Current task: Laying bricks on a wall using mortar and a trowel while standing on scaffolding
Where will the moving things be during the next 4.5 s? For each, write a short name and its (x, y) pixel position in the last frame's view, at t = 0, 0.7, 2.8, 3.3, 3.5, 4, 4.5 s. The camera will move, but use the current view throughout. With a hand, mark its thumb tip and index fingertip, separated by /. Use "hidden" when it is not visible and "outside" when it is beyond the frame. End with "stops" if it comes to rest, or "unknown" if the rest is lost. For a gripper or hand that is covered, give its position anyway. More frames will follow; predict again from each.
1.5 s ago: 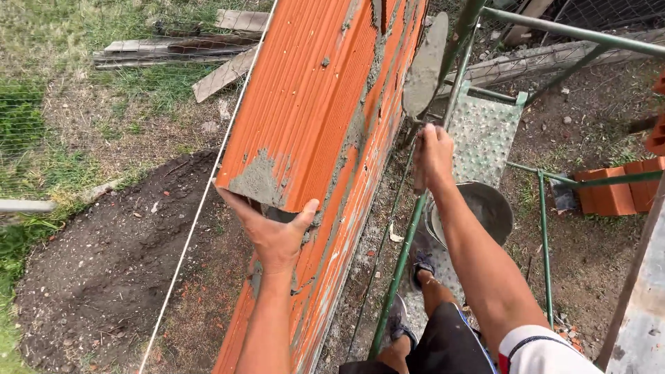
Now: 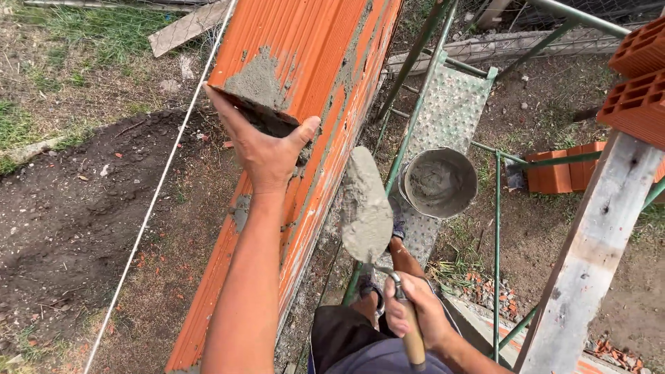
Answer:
metal trowel with wooden handle: (368, 223) (490, 179) hidden hidden hidden outside outside
left hand: (318, 118)/(208, 91) (317, 111)/(204, 87) (239, 191)/(209, 192) (253, 183)/(221, 186) stops
right hand: (404, 283)/(391, 295) (460, 223)/(460, 235) unknown

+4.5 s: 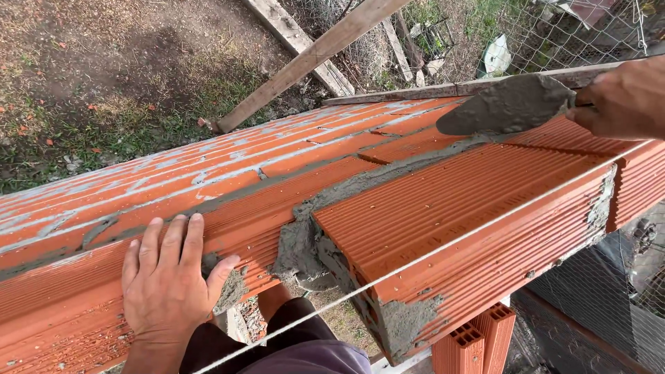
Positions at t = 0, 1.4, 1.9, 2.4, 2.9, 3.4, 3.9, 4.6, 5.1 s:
metal trowel with wooden handle: (523, 104) (361, 146) (247, 160) (493, 265) outside outside outside outside outside
left hand: (239, 257)/(195, 219) (240, 258)/(189, 221) (238, 262)/(184, 229) (232, 254)/(189, 218) (225, 260)/(194, 224) (227, 261)/(187, 220) stops
right hand: (567, 113)/(592, 112) (420, 147)/(426, 138) (347, 148)/(379, 150) (521, 246)/(501, 254) outside outside (658, 360)/outside (621, 373)/outside outside

